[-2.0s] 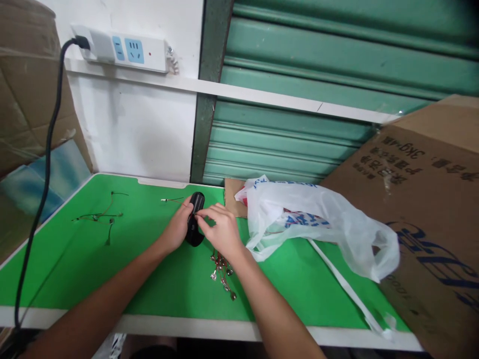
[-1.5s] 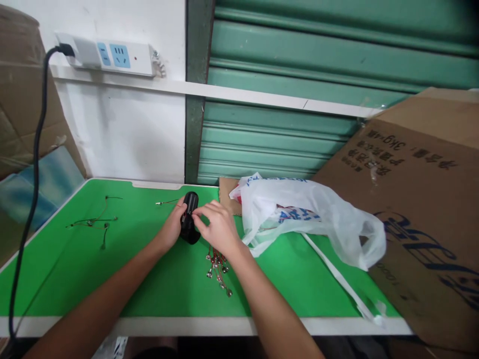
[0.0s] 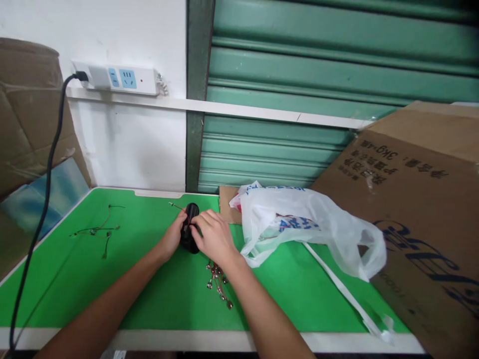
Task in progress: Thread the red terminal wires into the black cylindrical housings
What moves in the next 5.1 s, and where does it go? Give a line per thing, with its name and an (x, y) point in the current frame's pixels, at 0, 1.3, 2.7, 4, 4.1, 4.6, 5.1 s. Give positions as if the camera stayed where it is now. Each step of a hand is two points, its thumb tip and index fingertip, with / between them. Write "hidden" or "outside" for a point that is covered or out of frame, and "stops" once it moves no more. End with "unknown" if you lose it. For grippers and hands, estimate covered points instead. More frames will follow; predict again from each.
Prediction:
red terminal wire: (186, 221) (190, 223) (183, 216) (188, 221) (189, 220) (181, 213) hidden
left hand: (189, 213)/(195, 208) (191, 217)/(199, 207) (193, 223)/(192, 199) (194, 222)/(196, 198) (194, 222)/(194, 198) (191, 218)/(190, 199) (184, 203)/(191, 210)
right hand: (193, 226)/(192, 227) (197, 225)/(193, 227) (198, 219)/(199, 197) (195, 221)/(201, 197) (195, 221)/(200, 197) (200, 217)/(200, 199) (220, 256)/(231, 260)

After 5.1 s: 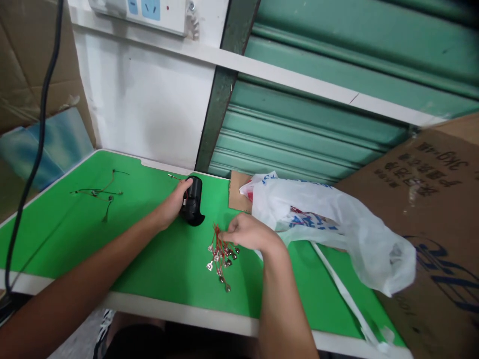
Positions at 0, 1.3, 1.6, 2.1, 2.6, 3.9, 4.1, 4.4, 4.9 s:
black cylindrical housing: (193, 200) (194, 213) (192, 210) (198, 209) stops
red terminal wire: (218, 234) (231, 195) (231, 192) (237, 186) (217, 198) (206, 205) (205, 205) (202, 206) (202, 202)
left hand: (194, 177)/(199, 187) (199, 185)/(219, 204) (196, 181)/(219, 199) (195, 182)/(214, 192) (190, 176)/(212, 192) (191, 177)/(211, 194) (191, 178)/(211, 195) (191, 177)/(206, 198) (198, 188)/(206, 192)
right hand: (223, 238)/(235, 244) (240, 188)/(240, 192) (236, 185)/(231, 188) (226, 189)/(221, 194) (208, 199)/(204, 204) (206, 205)/(200, 206) (205, 205)/(199, 207) (201, 205)/(196, 208) (204, 203)/(196, 202)

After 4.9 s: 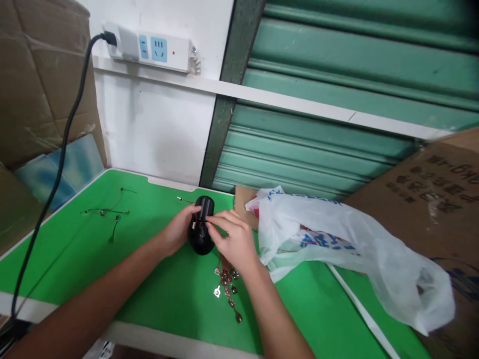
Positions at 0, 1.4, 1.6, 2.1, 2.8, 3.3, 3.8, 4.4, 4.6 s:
red terminal wire: (208, 220) (208, 220) (210, 216) (217, 215) (207, 220) (208, 225) (206, 226) (207, 228) hidden
left hand: (204, 206)/(212, 210) (200, 214)/(205, 210) (201, 213)/(206, 211) (204, 213)/(215, 215) (203, 214)/(203, 199) (209, 218)/(202, 197) (208, 220)/(206, 202) (207, 220)/(204, 196) (204, 220)/(203, 195)
right hand: (210, 221)/(202, 220) (210, 223)/(204, 218) (211, 220)/(206, 217) (217, 218)/(211, 217) (209, 218)/(205, 202) (212, 218)/(205, 215) (211, 218)/(204, 206) (209, 219)/(212, 200) (208, 217)/(210, 201)

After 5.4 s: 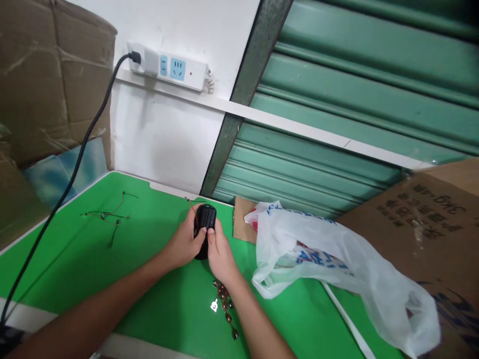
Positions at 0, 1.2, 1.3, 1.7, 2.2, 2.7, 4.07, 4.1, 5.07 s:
black cylindrical housing: (204, 229) (196, 245) (196, 247) (194, 240) (195, 243) (193, 243) stops
left hand: (205, 228)/(205, 207) (203, 213)/(213, 217) (203, 213)/(212, 218) (197, 211)/(208, 218) (197, 212)/(210, 219) (198, 212)/(209, 220) (195, 211)/(207, 218) stops
right hand: (209, 227)/(206, 214) (206, 239)/(201, 243) (207, 241)/(201, 244) (207, 235)/(204, 240) (204, 237)/(201, 242) (205, 239)/(201, 244) (204, 236)/(199, 240) (204, 236)/(200, 239) (200, 237)/(195, 242)

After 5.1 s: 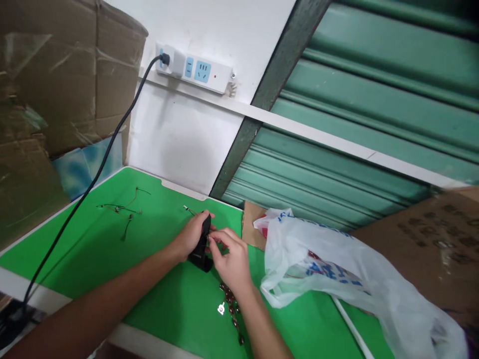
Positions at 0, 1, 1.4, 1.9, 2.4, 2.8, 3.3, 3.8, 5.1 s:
black cylindrical housing: (201, 243) (203, 239) (204, 237) (204, 237) (207, 234) (220, 233) (219, 230) stops
red terminal wire: (210, 236) (213, 234) (214, 234) (213, 233) (213, 233) (226, 236) (221, 243) (223, 240) hidden
right hand: (212, 237)/(207, 242) (216, 234)/(211, 237) (217, 234)/(211, 236) (214, 234)/(209, 237) (217, 237)/(214, 231) (226, 232)/(222, 232) (228, 231)/(222, 223) (228, 228)/(231, 207) (227, 228)/(230, 207)

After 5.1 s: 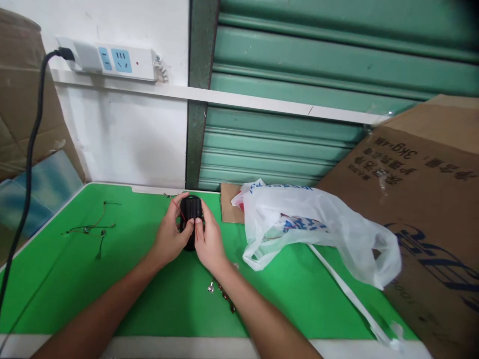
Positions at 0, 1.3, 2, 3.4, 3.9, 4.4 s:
left hand: (194, 220)/(189, 195) (192, 214)/(190, 196) (197, 217)/(195, 192) (199, 224)/(190, 240) (202, 230)/(195, 243) (195, 231)/(197, 244)

